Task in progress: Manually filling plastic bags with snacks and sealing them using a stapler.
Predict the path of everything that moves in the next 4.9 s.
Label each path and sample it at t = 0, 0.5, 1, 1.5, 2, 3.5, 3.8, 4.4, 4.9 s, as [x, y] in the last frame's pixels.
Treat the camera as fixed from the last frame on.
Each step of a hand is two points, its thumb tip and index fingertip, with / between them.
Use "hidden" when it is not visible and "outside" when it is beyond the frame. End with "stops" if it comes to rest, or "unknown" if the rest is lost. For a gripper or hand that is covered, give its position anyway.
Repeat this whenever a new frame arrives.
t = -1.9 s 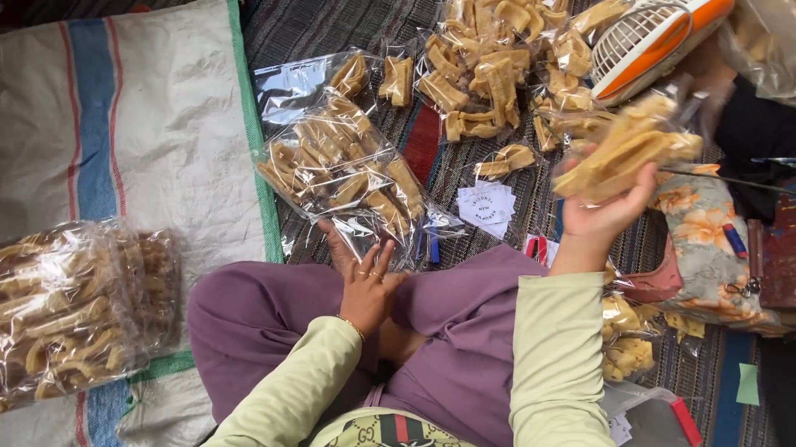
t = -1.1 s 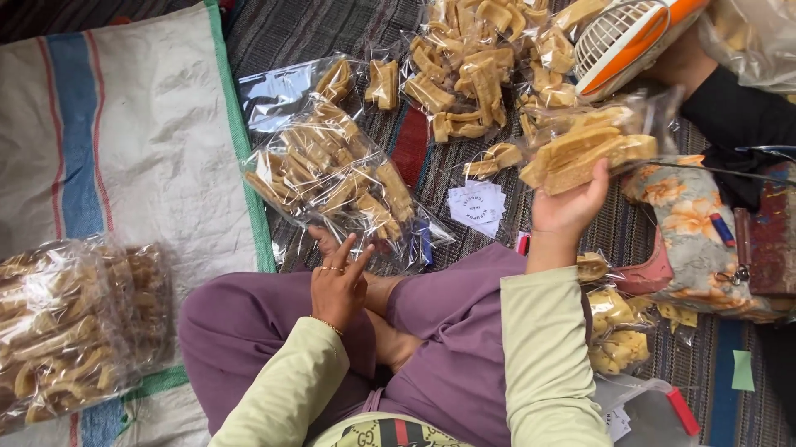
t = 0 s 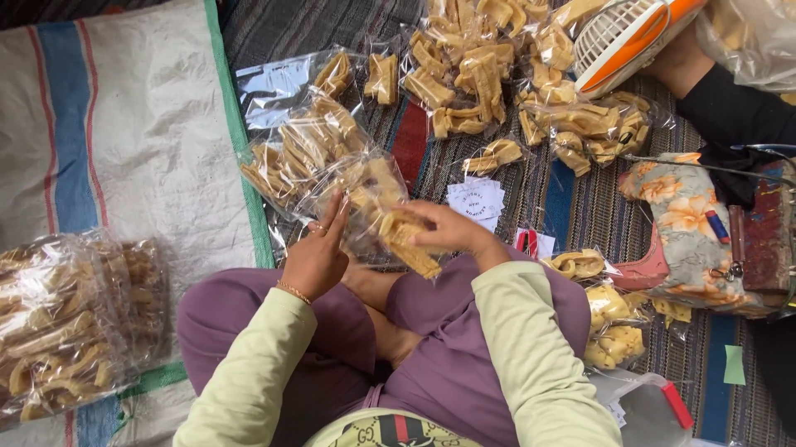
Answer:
large clear plastic bag of snacks: [326, 171] [323, 174] [323, 168] [338, 158] [349, 156] [356, 168] stops
bunch of small snack packets: [404, 236] [373, 232] [373, 200] [384, 181] [395, 177] [392, 198] stops
small clear packet of snacks: [493, 155] [493, 155] [493, 155] [493, 155] [493, 155] [502, 157] [415, 168] [345, 239] [275, 249]
left hand: [334, 255]/[347, 202] [349, 265]/[363, 215] [371, 277]/[389, 234] [384, 264]/[407, 244] [371, 271]/[392, 241] [339, 254]/[343, 218] [387, 262]/[353, 205] [353, 254]/[327, 214] [267, 244]/[270, 222]
right hand: [412, 242]/[393, 208] [373, 263]/[374, 245] [364, 239]/[362, 210] [372, 211]/[372, 180] [387, 227]/[372, 193] [498, 163]/[489, 152] [425, 166]/[425, 140] [420, 180]/[416, 151] [524, 142]/[533, 121]

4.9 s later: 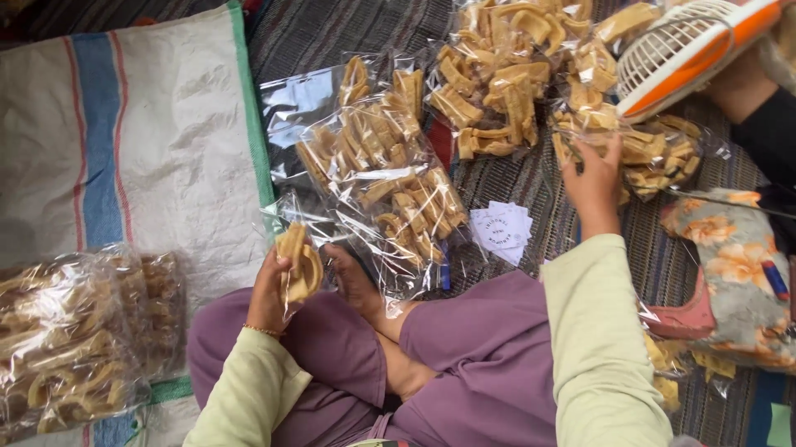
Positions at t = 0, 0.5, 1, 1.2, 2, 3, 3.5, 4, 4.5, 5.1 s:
small clear packet of snacks: [297, 261] [311, 255] [312, 250] [312, 250] [310, 244] [313, 267] [323, 270] [315, 269] [335, 274] [337, 271]
small clear packet of curved snacks: hidden hidden hidden hidden [508, 70] [326, 257] [334, 250] [339, 257] [371, 282] [385, 274]
left hand: [290, 256]/[294, 232] [301, 247]/[308, 229] [299, 247]/[304, 221] [299, 244]/[302, 222] [287, 236]/[299, 219] [307, 245]/[330, 229] [305, 240]/[319, 220] [321, 266]/[309, 224] [336, 285]/[318, 237] [354, 271]/[348, 238]
right hand: [562, 164]/[574, 143] [564, 184]/[590, 157] [612, 161]/[643, 141] [590, 176]/[605, 156] [461, 192]/[488, 146] [326, 287]/[318, 246] [338, 278]/[327, 241] [344, 302]/[327, 254] [373, 316]/[380, 259] [394, 296]/[387, 254]

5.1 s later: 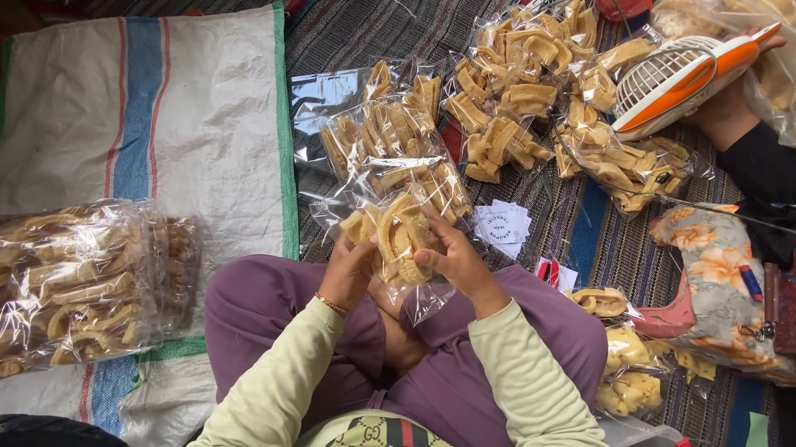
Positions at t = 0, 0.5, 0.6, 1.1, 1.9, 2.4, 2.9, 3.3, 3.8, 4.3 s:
large clear plastic bag of snacks: [396, 164] [396, 164] [396, 164] [394, 160] [397, 153] [403, 160] [404, 163] [406, 154] [412, 160] [415, 156]
small clear packet of snacks: [364, 230] [452, 189] [490, 169] [414, 247] [416, 201] hidden hidden hidden hidden hidden
small clear packet of curved snacks: [404, 242] [480, 189] [520, 177] [423, 255] [424, 204] hidden hidden hidden hidden hidden
left hand: [377, 236]/[372, 211] [411, 258]/[411, 228] [427, 284]/[430, 263] [365, 236]/[382, 217] [404, 255]/[429, 230] [405, 269]/[429, 245] [416, 274]/[438, 249] [430, 259]/[430, 212] [432, 244]/[433, 210] [424, 254]/[430, 218]
right hand: [413, 257]/[409, 224] [493, 212]/[478, 195] [535, 203]/[524, 169] [423, 262]/[432, 259] [411, 234]/[427, 214] [446, 275]/[466, 245] [433, 248]/[439, 250] [444, 232]/[456, 218] [482, 244]/[486, 239] [607, 200]/[600, 191]

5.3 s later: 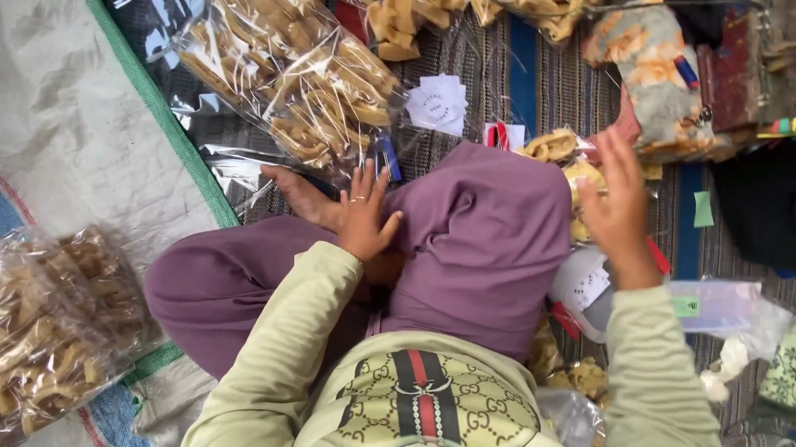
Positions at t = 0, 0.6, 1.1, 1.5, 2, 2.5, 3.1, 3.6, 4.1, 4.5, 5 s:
left hand: [396, 215]/[384, 169] [366, 231]/[362, 197] [364, 235]/[363, 204] [351, 273]/[344, 232] [181, 364]/[142, 349] [259, 354]/[215, 332] [376, 252]/[372, 221] [362, 300]/[357, 263] [371, 234]/[345, 190] [358, 202]/[335, 163] [359, 194]/[346, 148]
right hand: [575, 178]/[593, 137] [488, 319]/[491, 282] [500, 262]/[512, 224] [486, 309]/[505, 263] [482, 283]/[496, 236] [564, 168]/[601, 120] [491, 273]/[505, 223] [460, 298]/[455, 256] [442, 259]/[426, 231] [391, 201]/[394, 196] [380, 176]/[392, 172]

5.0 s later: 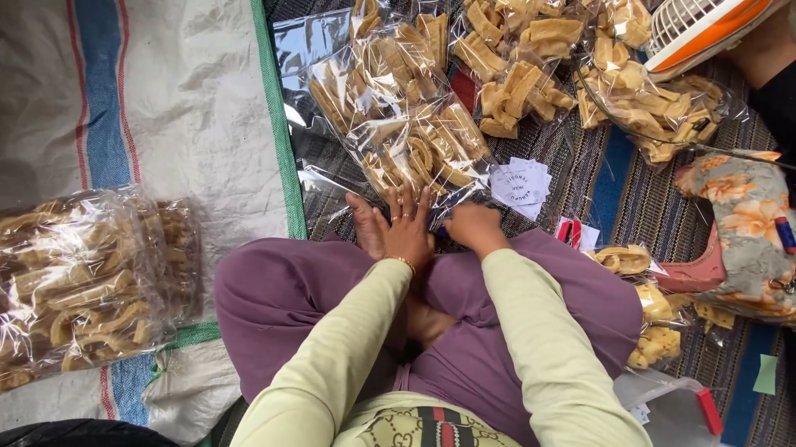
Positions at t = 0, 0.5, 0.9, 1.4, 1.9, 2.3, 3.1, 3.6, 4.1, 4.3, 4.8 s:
large clear plastic bag of snacks: [400, 118] [398, 113] [397, 113] [397, 110] [395, 110] [389, 113] [387, 107] [393, 108] [382, 110] stops
white printed paper label: [519, 184] [519, 184] [519, 184] [519, 184] [519, 184] [518, 181] [562, 139] [458, 195] [431, 187] [428, 188] [423, 148]
left hand: [426, 232]/[428, 187] [430, 209]/[443, 168] [428, 210]/[439, 170] [425, 218]/[420, 169] [424, 228]/[385, 197] [409, 226]/[384, 191] [435, 223]/[431, 189] [430, 216]/[449, 186] [421, 229]/[376, 200] [415, 222]/[375, 202] [411, 231]/[382, 202]
right hand: [449, 220]/[460, 219] [460, 188]/[458, 181] [464, 186]/[467, 163] [465, 194]/[462, 176] [462, 193]/[465, 189] [537, 174]/[540, 160] [574, 140]/[576, 131] [459, 187]/[458, 181] [458, 165]/[455, 166] [456, 180]/[455, 180] [451, 169]/[447, 171]

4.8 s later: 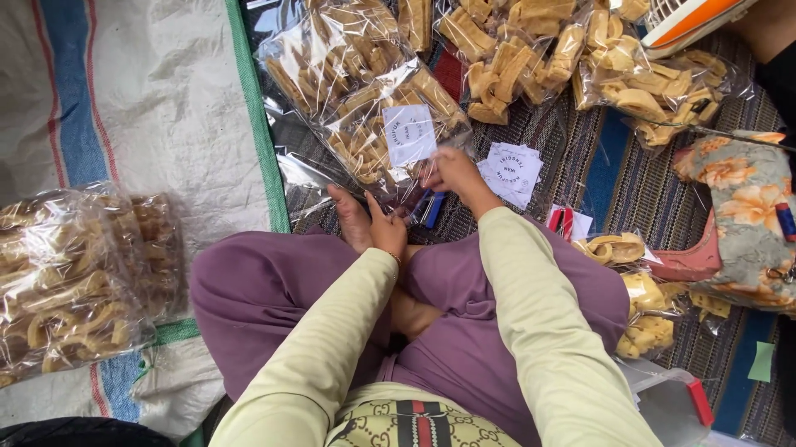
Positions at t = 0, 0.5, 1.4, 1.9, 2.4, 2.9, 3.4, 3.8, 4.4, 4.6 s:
large clear plastic bag of snacks: [367, 97] [365, 94] [352, 98] [345, 102] [349, 102] [347, 102] [335, 112] [343, 126] [414, 148] [404, 147]
white printed paper label: [409, 134] [389, 122] [379, 120] [370, 124] [372, 122] [362, 121] [339, 114] [335, 102] hidden hidden
left hand: [397, 220]/[368, 191] [391, 221]/[366, 196] [390, 218]/[363, 196] [382, 215]/[358, 188] [375, 208]/[356, 180] [352, 206]/[326, 175] [316, 189]/[302, 145] [286, 162]/[283, 110] [255, 105]/[292, 95] [251, 104]/[286, 92]
right hand: [437, 156]/[433, 158] [416, 185]/[412, 175] [434, 176]/[436, 172] [387, 223]/[383, 215] [385, 222]/[380, 216] [483, 190]/[487, 189] [622, 245]/[639, 228] [481, 119]/[475, 124] [612, 79]/[590, 54] [572, 149]/[556, 44]

